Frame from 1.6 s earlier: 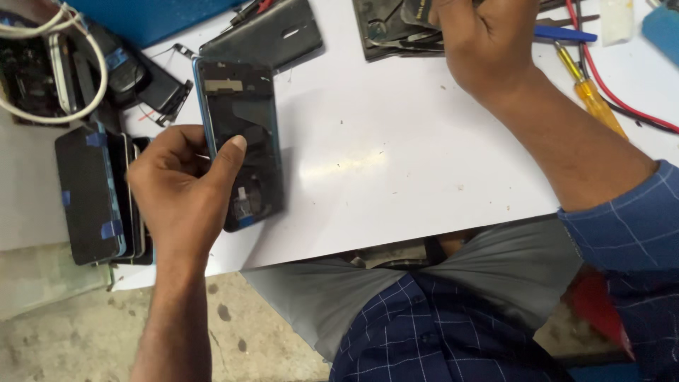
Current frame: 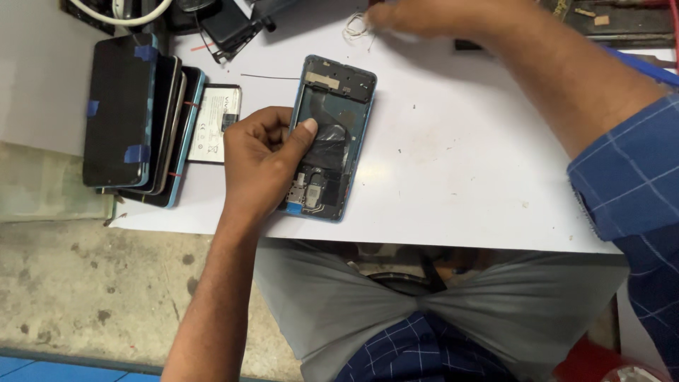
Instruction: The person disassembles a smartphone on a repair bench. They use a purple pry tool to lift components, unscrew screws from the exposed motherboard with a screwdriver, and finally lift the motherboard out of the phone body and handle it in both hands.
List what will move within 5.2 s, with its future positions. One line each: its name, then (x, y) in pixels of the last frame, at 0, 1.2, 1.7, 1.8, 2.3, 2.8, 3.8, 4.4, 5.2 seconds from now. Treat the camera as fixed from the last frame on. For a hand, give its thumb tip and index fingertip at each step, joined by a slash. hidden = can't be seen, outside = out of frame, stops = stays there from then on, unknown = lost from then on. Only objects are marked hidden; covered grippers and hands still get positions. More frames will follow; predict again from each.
opened blue smartphone: (330, 138) (331, 134) (331, 135) (331, 137) (334, 142) (341, 156) (351, 161) (399, 155) (399, 156)
purple precision screwdriver: hidden (433, 97) (408, 162) (409, 162) (437, 47) (323, 24) (395, 34) (510, 149) (473, 118)
small black inner phone cover with beige sticker: (339, 80) (340, 78) (339, 80) (342, 81) (348, 83) (363, 98) (384, 110) (454, 130) (452, 128)
left hand: (311, 124)/(314, 126) (312, 122)/(312, 126) (311, 124)/(315, 129) (312, 126)/(315, 130) (318, 129)/(321, 134) (327, 140)/(328, 139) (341, 146)/(339, 133) (416, 124)/(398, 106) (422, 121)/(409, 98)
right hand: (346, 22)/(359, 5) (425, 109)/(431, 98) (411, 162)/(405, 145) (407, 161)/(406, 140) (432, 59)/(427, 51) (314, 34)/(308, 14) (378, 45)/(371, 36) (495, 156)/(481, 135) (462, 125)/(468, 106)

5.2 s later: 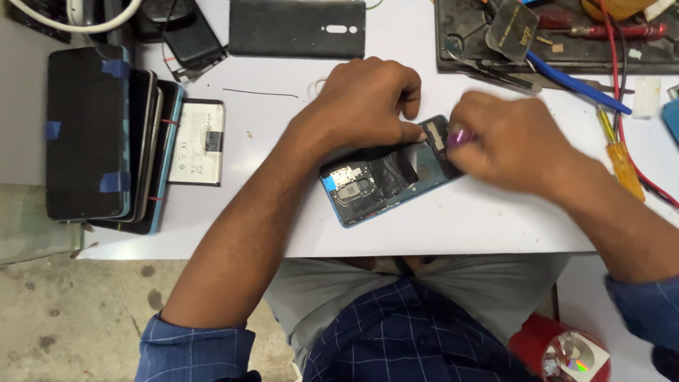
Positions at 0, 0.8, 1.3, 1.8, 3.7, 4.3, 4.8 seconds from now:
opened blue smartphone: (393, 172) (394, 171) (394, 170) (399, 164) (450, 172) (462, 169) (466, 168)
purple precision screwdriver: (460, 138) (495, 114) (518, 99) (524, 76) hidden hidden (505, 121)
small black inner phone cover with beige sticker: (441, 146) (445, 144) (445, 145) (450, 141) (456, 118) (462, 113) (466, 109)
left hand: (413, 139)/(400, 117) (420, 135)/(407, 118) (416, 136)/(418, 114) (402, 138)/(414, 111) (446, 129)/(437, 104) (454, 130)/(440, 100) (456, 127)/(442, 111)
right hand: (451, 144)/(456, 127) outside/(357, 11) (566, 62)/(498, 104) (543, 46)/(501, 101) unknown

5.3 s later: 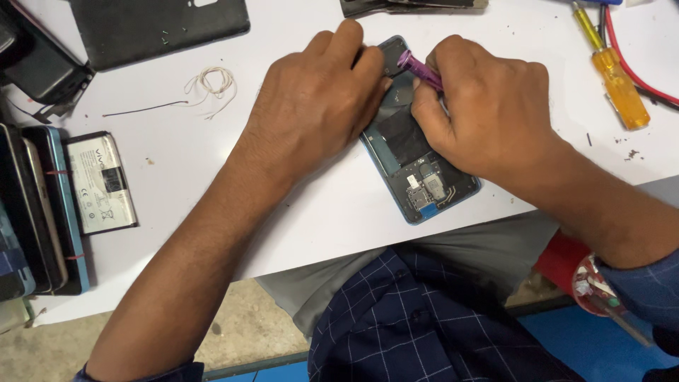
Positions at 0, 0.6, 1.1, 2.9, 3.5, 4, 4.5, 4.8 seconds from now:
opened blue smartphone: (412, 133) (401, 135) (377, 139) (322, 129) (333, 110) (335, 110) (341, 105) (340, 101)
purple precision screwdriver: (424, 71) (423, 82) (425, 83) (430, 16) stops
orange and black screwdriver: hidden hidden hidden outside outside outside (509, 18) (497, 17)
small black inner phone cover with beige sticker: (390, 56) (391, 54) (387, 61) (376, 94) (381, 94) stops
left hand: (389, 83)/(365, 69) (394, 79)/(374, 54) (385, 82)/(379, 47) (366, 122)/(354, 48) (383, 160)/(357, 47) (380, 145)/(361, 56) (381, 148)/(366, 56) (382, 150)/(368, 53)

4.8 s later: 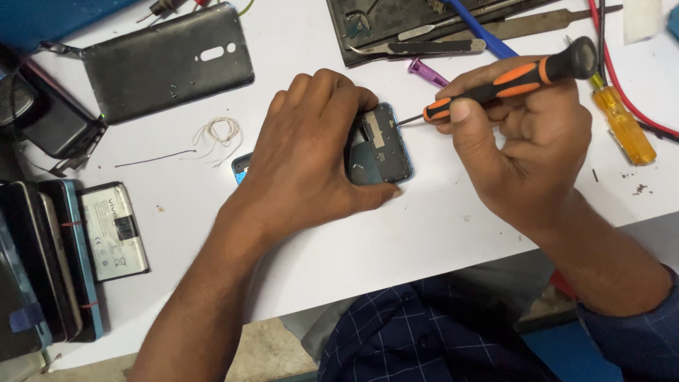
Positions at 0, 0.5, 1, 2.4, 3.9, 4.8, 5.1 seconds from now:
opened blue smartphone: (345, 152) (344, 151) (342, 154) (333, 165) (326, 182) (327, 176) (327, 176)
orange and black screwdriver: (499, 87) (477, 117) (489, 58) (498, 71) (512, 73) (448, 116) (423, 105)
small black inner phone cover with beige sticker: (388, 143) (387, 142) (386, 143) (381, 149) (351, 19) hidden hidden
left hand: (388, 195)/(371, 106) (389, 196)/(372, 108) (389, 193)/(372, 109) (399, 197)/(367, 117) (357, 31)/(353, 12) (350, 137)/(345, 123) (352, 134)/(346, 123)
right hand: (460, 104)/(472, 86) (434, 125)/(440, 116) (474, 67)/(477, 56) (523, 49)/(533, 33) (539, 47)/(567, 50) (431, 120)/(434, 107) (386, 135)/(384, 109)

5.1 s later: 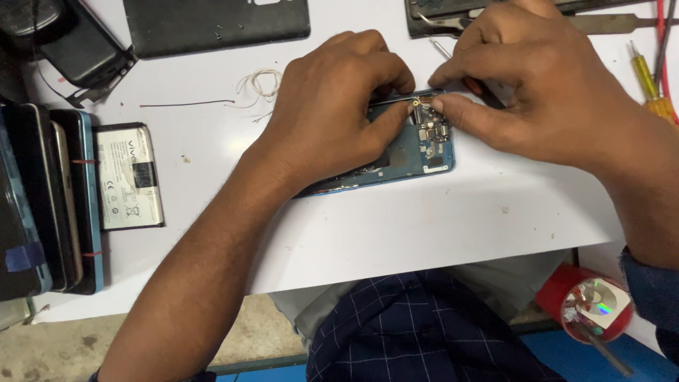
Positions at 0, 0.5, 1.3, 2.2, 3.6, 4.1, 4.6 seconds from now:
opened blue smartphone: (373, 146) (376, 146) (376, 145) (376, 144) (378, 139) (377, 130) (376, 121)
left hand: (404, 108)/(399, 95) (402, 103)/(400, 94) (405, 101)/(395, 98) (389, 109)/(382, 95) (411, 80)/(410, 68) unknown
right hand: (441, 113)/(444, 85) (433, 92)/(440, 84) (436, 93)/(441, 85) (444, 79)/(446, 72) unknown

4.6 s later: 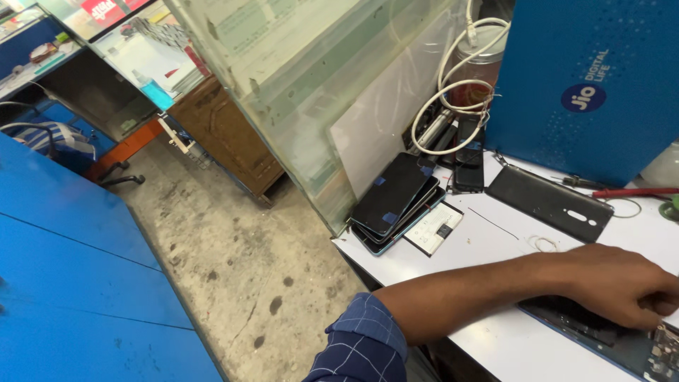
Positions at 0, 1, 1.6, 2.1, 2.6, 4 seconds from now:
opened blue smartphone: (605, 329) (596, 337) (593, 332) (595, 337) stops
left hand: (673, 332)/outside (652, 323)/(665, 323) (642, 320)/(663, 319) (667, 341)/(663, 328) (674, 330)/(662, 323) (640, 322)/(653, 324)
right hand: (640, 299)/(643, 295) outside outside outside outside outside

